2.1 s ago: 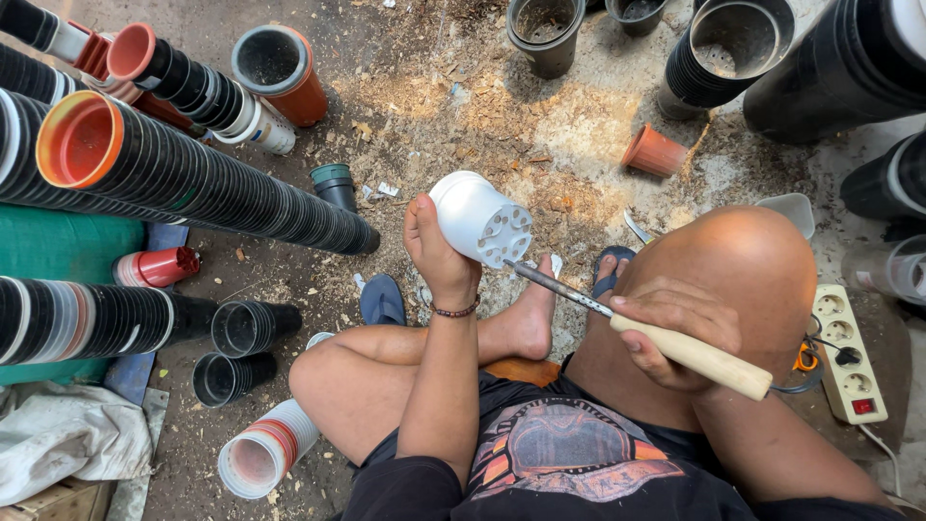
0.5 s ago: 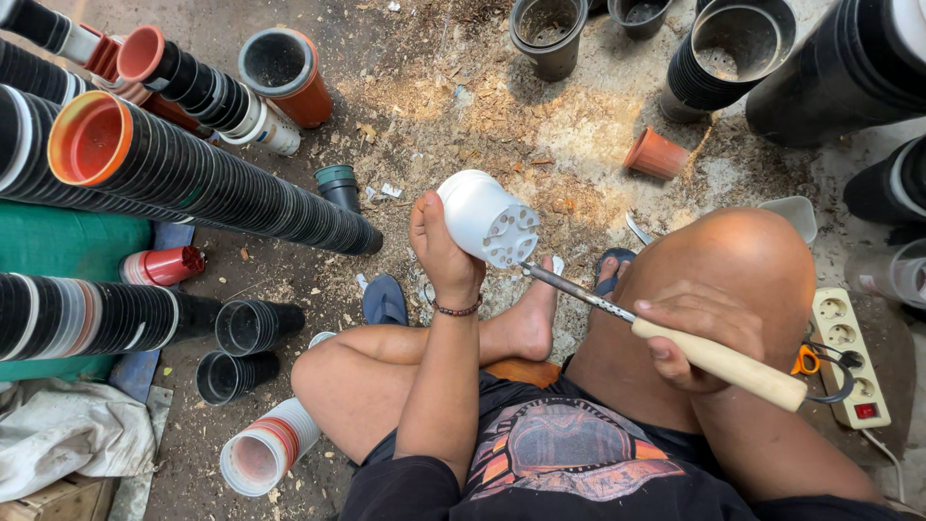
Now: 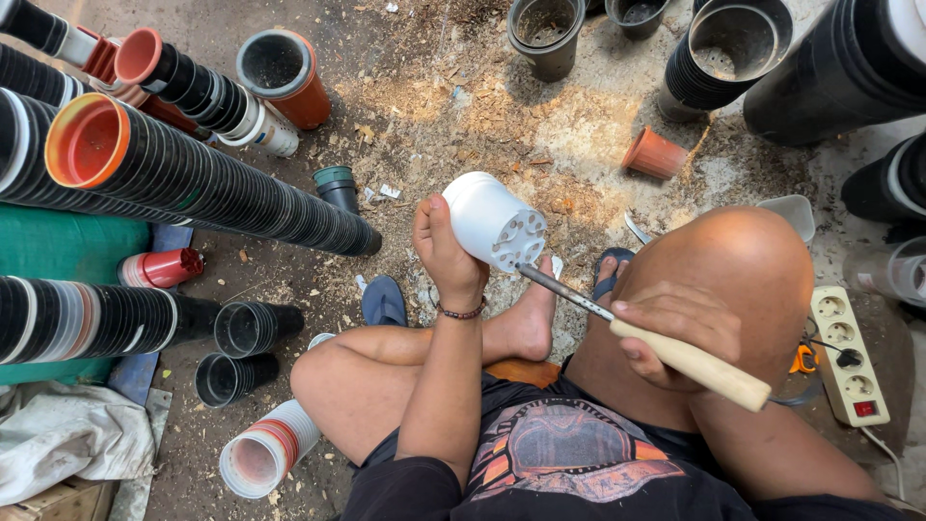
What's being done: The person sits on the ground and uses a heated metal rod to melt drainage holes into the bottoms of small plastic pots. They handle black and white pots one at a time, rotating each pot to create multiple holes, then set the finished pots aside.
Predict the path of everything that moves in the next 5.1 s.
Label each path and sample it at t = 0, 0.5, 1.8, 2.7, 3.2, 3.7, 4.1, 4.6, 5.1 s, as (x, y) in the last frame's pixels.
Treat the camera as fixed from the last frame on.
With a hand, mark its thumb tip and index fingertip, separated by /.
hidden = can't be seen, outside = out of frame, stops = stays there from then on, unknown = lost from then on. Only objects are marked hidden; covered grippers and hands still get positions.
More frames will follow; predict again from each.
soldering iron with wooden handle: (642, 336) (677, 342) (667, 331) (670, 326) (668, 321) (663, 325) (665, 328) (663, 324) (696, 321)
right hand: (622, 335)/(623, 305) (668, 342)/(662, 309) (659, 330)/(656, 297) (659, 318)/(657, 293) (654, 313)/(652, 289) (649, 323)/(647, 294) (655, 323)/(654, 292) (643, 323)/(642, 289) (697, 332)/(685, 284)

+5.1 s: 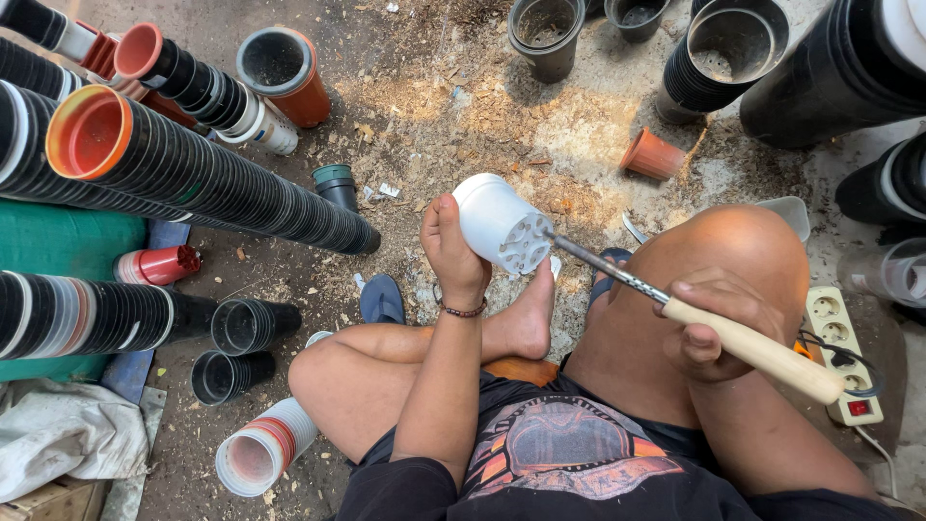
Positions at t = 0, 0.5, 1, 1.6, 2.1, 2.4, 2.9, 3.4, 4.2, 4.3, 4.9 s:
small white plastic pot: (502, 223) (505, 226) (505, 226) (504, 230) (507, 235) (507, 234) (505, 233) (507, 231) (506, 231) (502, 233) (519, 240)
soldering iron with wooden handle: (694, 318) (687, 314) (686, 316) (687, 316) (693, 314) (688, 315) (682, 317) (678, 315) (681, 321) (716, 319) (886, 124)
left hand: (441, 199)/(467, 200) (445, 201)/(473, 208) (444, 203)/(469, 216) (449, 206)/(468, 222) (453, 209)/(470, 222) (453, 212)/(472, 225) (452, 209)/(466, 227) (454, 207)/(470, 224) (452, 203)/(471, 220) (445, 207)/(468, 211) (464, 199)/(499, 198)
right hand: (696, 329)/(684, 282) (685, 325)/(680, 279) (683, 325)/(677, 281) (684, 319)/(678, 282) (689, 311)/(678, 279) (681, 308)/(675, 279) (671, 312)/(668, 282) (664, 310)/(665, 281) (672, 324)/(671, 289) (727, 328)/(716, 282) outside/(881, 227)

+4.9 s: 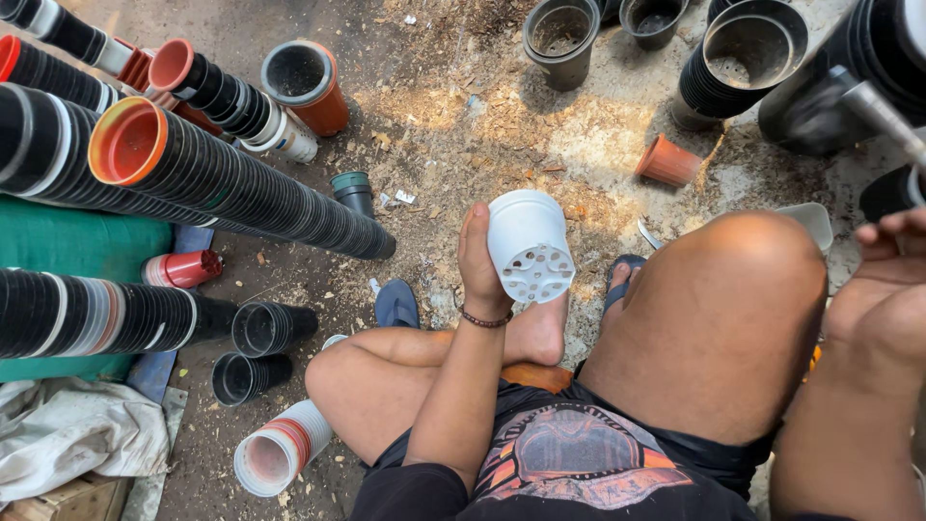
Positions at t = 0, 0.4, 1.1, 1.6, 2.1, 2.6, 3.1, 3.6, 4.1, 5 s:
small white plastic pot: (530, 246) (517, 245) (424, 237) (454, 252) (475, 256) (455, 233) (443, 231) (420, 239) (421, 257) (395, 256)
soldering iron with wooden handle: (900, 133) hidden hidden (765, 113) (850, 217) outside (793, 328) (789, 359) (780, 381) (800, 382)
left hand: (475, 205)/(510, 204) (463, 205)/(516, 202) (385, 235)/(408, 216) (393, 239)/(418, 218) (414, 239)/(456, 219) (422, 221)/(449, 207) (393, 229)/(423, 205) (390, 243)/(412, 220) (393, 248)/(407, 232) (398, 246)/(409, 241)
right hand: outside/(897, 237) (710, 216)/(692, 208) (646, 227)/(630, 220) (837, 190)/(812, 184) (925, 190)/(895, 183) outside (818, 325)/(794, 309) (822, 347)/(773, 337) (822, 369)/(761, 351) (834, 376)/(807, 367)

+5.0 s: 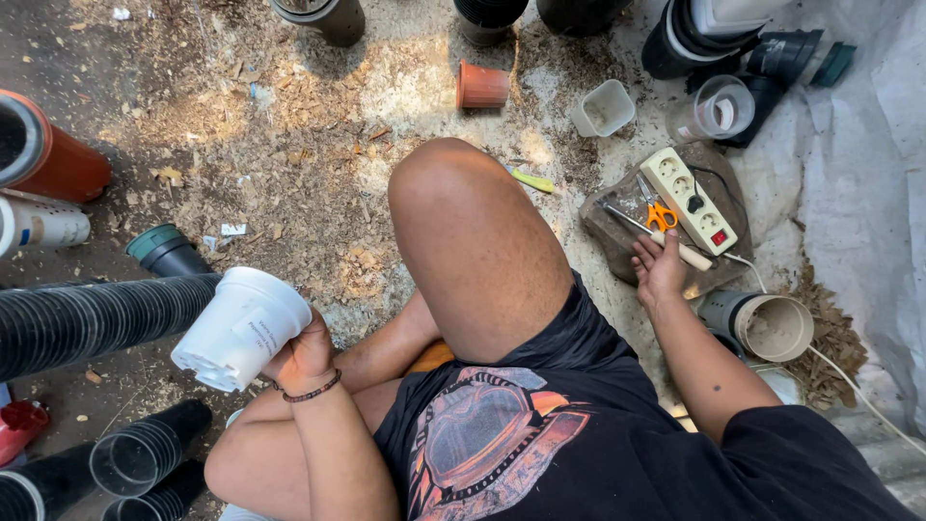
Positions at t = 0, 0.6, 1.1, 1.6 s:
small white plastic pot: (242, 329) (246, 325) (252, 317) (255, 313)
soldering iron with wooden handle: (657, 237) (655, 246) (633, 239) (628, 242)
left hand: (239, 316)/(248, 304) (244, 314)/(252, 301) (239, 312)/(248, 287) (239, 311)/(252, 284)
right hand: (676, 221)/(656, 222) (688, 230)/(650, 239) (666, 232)/(618, 232) (649, 227)/(607, 238)

